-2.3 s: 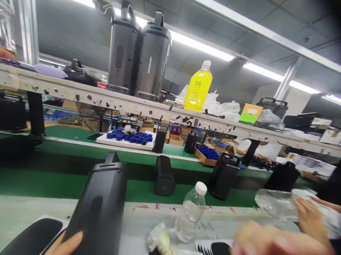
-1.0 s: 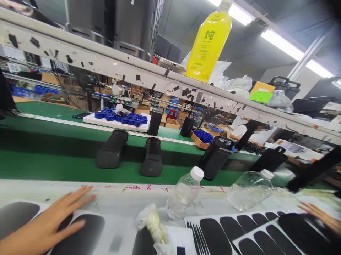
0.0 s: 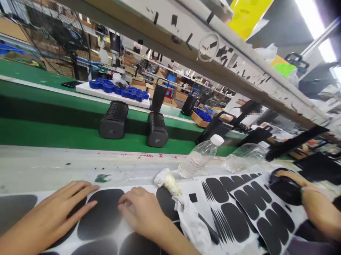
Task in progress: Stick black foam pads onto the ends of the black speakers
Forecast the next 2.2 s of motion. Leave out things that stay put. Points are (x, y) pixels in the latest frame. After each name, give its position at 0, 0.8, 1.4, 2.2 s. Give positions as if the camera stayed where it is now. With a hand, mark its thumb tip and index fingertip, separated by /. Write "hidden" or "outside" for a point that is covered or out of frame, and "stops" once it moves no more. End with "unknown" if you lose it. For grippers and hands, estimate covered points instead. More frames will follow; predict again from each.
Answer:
left hand: (92, 206)/(101, 189) (95, 215)/(104, 198) (96, 216)/(107, 196) (99, 214)/(105, 199)
right hand: (120, 209)/(118, 207) (167, 184)/(165, 168) (132, 205)/(135, 182) (131, 205)/(136, 181)

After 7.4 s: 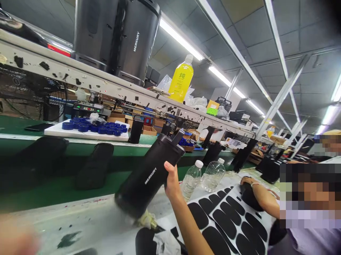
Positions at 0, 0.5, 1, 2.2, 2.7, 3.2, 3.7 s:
black speaker with handle: (149, 175) outside (90, 249) (92, 249) (96, 243) (91, 250) (89, 248)
right hand: (165, 161)/(163, 154) (128, 197)/(106, 205) (107, 222)/(108, 201) (105, 242)/(117, 194) (107, 231)/(119, 193) (100, 247)/(118, 194) (97, 248)/(117, 192)

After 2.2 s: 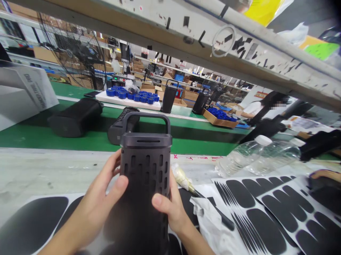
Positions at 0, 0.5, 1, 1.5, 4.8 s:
black speaker with handle: (141, 195) (143, 191) (140, 196) (139, 195) (154, 195)
left hand: (122, 171)/(124, 147) (123, 175)/(128, 166) (118, 175)/(120, 175) (112, 172)/(116, 174) (129, 171)/(128, 154)
right hand: (153, 195)/(158, 153) (153, 185)/(160, 153) (150, 199)/(159, 153) (147, 199)/(158, 151) unknown

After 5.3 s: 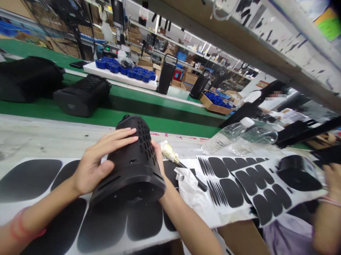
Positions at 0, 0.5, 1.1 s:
black speaker with handle: (131, 163) (135, 170) (117, 180)
left hand: (116, 159)/(138, 140) (14, 248)/(19, 213) (10, 251)/(4, 214)

